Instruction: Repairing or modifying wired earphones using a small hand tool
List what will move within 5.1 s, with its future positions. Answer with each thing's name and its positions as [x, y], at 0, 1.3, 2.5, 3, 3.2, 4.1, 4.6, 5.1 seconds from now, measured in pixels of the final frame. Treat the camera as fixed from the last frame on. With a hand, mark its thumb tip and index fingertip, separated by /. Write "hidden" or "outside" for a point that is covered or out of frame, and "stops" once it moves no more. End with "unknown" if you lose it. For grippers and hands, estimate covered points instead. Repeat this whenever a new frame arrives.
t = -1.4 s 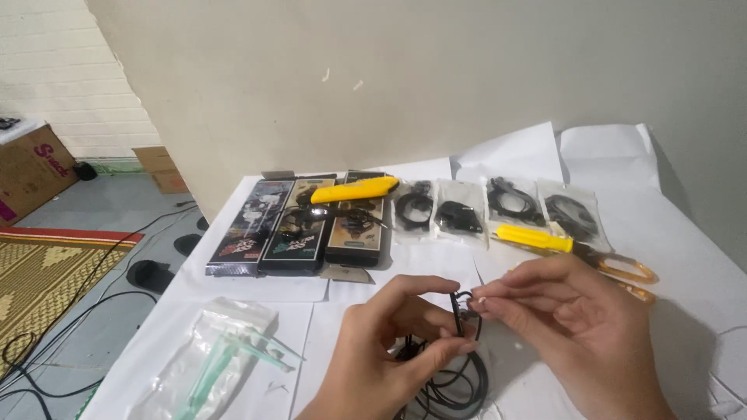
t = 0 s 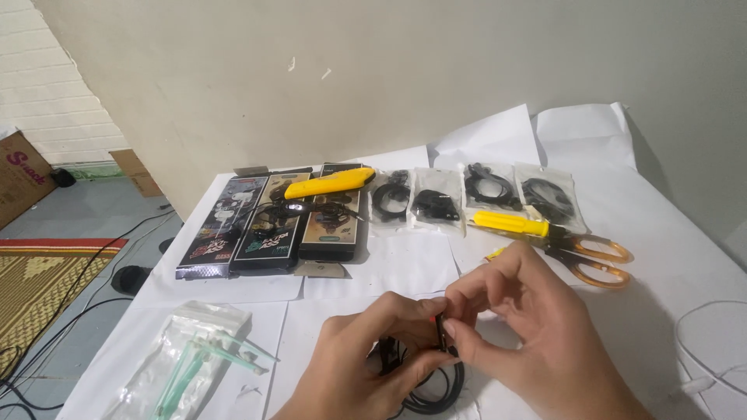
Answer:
black wired earphones: [441, 348] [439, 333] [436, 336] [441, 329] [443, 331] [433, 332] [430, 325] [439, 330]
left hand: [450, 361]/[439, 318] [443, 344]/[446, 288] [442, 346]/[437, 297] [444, 345]/[442, 294] [451, 355]/[447, 299] [434, 339]/[448, 292] [432, 342]/[433, 292] [443, 355]/[443, 295]
right hand: [451, 328]/[502, 313] [462, 327]/[537, 336] [445, 332]/[491, 321] [455, 317]/[520, 309] [459, 312]/[525, 309] [453, 332]/[524, 341] [450, 344]/[522, 348] [456, 319]/[531, 335]

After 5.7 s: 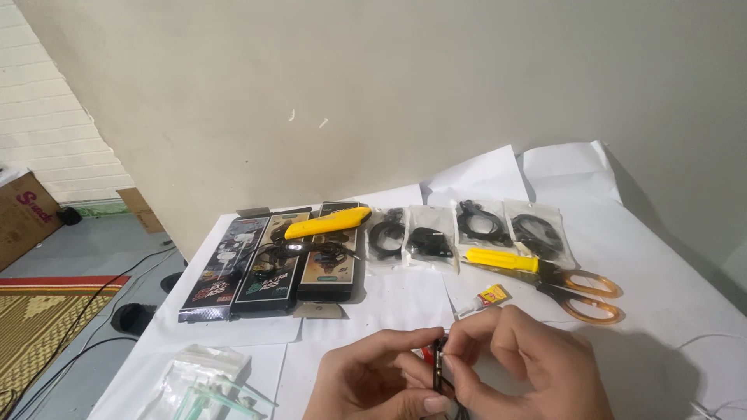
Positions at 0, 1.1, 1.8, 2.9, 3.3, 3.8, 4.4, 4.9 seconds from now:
black wired earphones: [438, 376] [438, 380] [433, 378] [426, 354] [421, 351] [434, 361] [439, 367] [435, 368]
left hand: [442, 404]/[440, 336] [443, 403]/[439, 347] [441, 381]/[439, 345] [420, 371]/[431, 322] [407, 357]/[425, 325] [424, 374]/[435, 334] [438, 394]/[443, 339] [440, 395]/[441, 331]
right hand: [454, 363]/[523, 376] [451, 373]/[506, 378] [454, 367]/[507, 350] [465, 346]/[510, 373] [463, 351]/[496, 369] [451, 359]/[488, 382] [451, 361]/[492, 371] [454, 364]/[495, 372]

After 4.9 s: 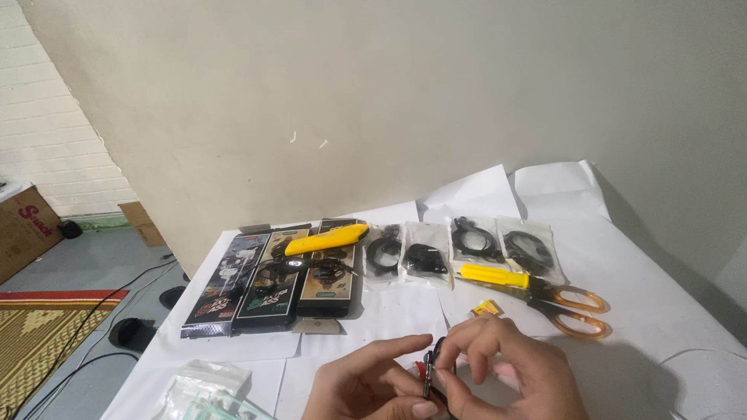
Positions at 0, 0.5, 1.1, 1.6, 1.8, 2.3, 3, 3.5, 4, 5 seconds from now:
black wired earphones: [428, 380] [425, 379] [424, 378] [430, 387] [429, 385] [427, 384] [428, 387] stops
left hand: [433, 407]/[435, 345] [429, 406]/[431, 348] [426, 404]/[431, 349] [432, 411]/[438, 354] [431, 411]/[437, 353] [430, 412]/[436, 351] [432, 410]/[434, 354] [446, 411]/[434, 385] [437, 413]/[435, 360] [433, 406]/[433, 351]
right hand: [446, 377]/[484, 383] [439, 378]/[473, 391] [444, 388]/[484, 390] [442, 383]/[484, 388] [444, 380]/[475, 383] [442, 383]/[463, 378] [443, 381]/[472, 376] [436, 389]/[466, 364] [438, 383]/[474, 374] [440, 381]/[471, 383]

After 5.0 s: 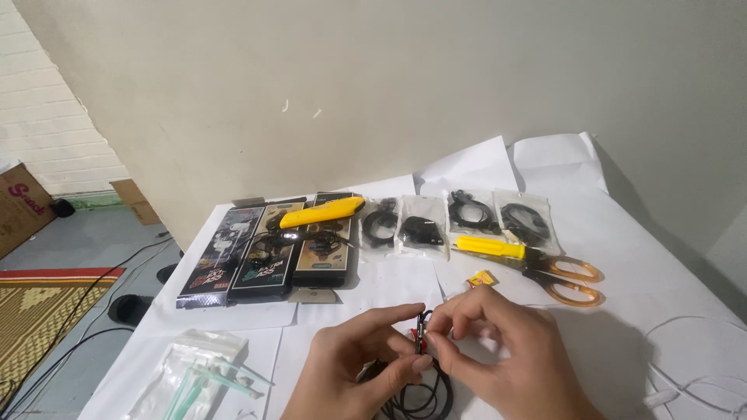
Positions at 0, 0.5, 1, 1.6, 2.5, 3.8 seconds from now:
black wired earphones: [420, 350] [421, 356] [422, 356] [423, 350] [422, 345] [416, 383]
left hand: [426, 362]/[427, 312] [428, 369]/[430, 316] [428, 367]/[428, 315] [431, 369]/[430, 319] [427, 367]/[427, 317] [422, 371]/[444, 337]
right hand: [434, 339]/[464, 340] [435, 344]/[462, 341] [434, 345]/[458, 344] [437, 342]/[460, 340] [431, 339]/[455, 338] [436, 342]/[435, 343]

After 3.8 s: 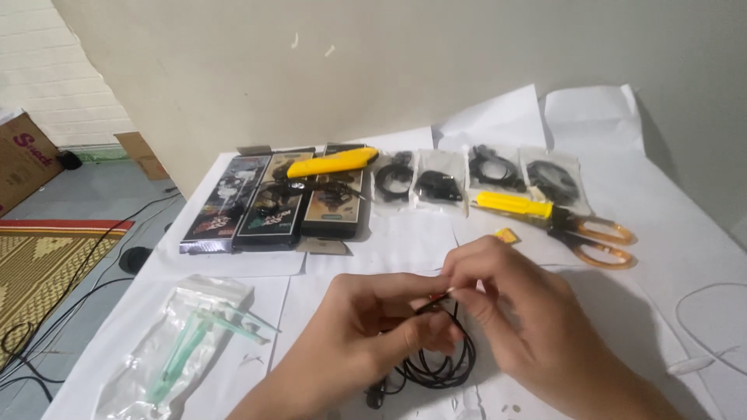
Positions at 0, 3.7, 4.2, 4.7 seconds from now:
black wired earphones: [434, 333] [441, 286] [444, 282] [443, 277]
left hand: [442, 320]/[466, 287] [441, 303]/[441, 285] [449, 309]/[436, 278] [443, 297]/[443, 273]
right hand: [460, 291]/[457, 292] [443, 293]/[444, 304] [446, 287]/[443, 298] [448, 284]/[454, 292]

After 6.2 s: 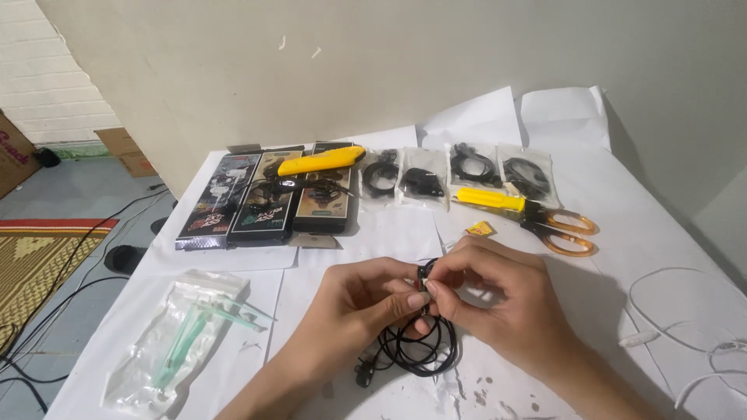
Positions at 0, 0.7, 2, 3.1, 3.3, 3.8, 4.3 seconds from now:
black wired earphones: [420, 317] [420, 324] [417, 295] [420, 295] [423, 298] [424, 298] [422, 307]
left hand: [423, 298]/[431, 283] [425, 307]/[430, 261] [418, 302]/[425, 262] [423, 306]/[427, 260] [424, 308]/[430, 263] [426, 311]/[433, 264] [431, 322]/[437, 270]

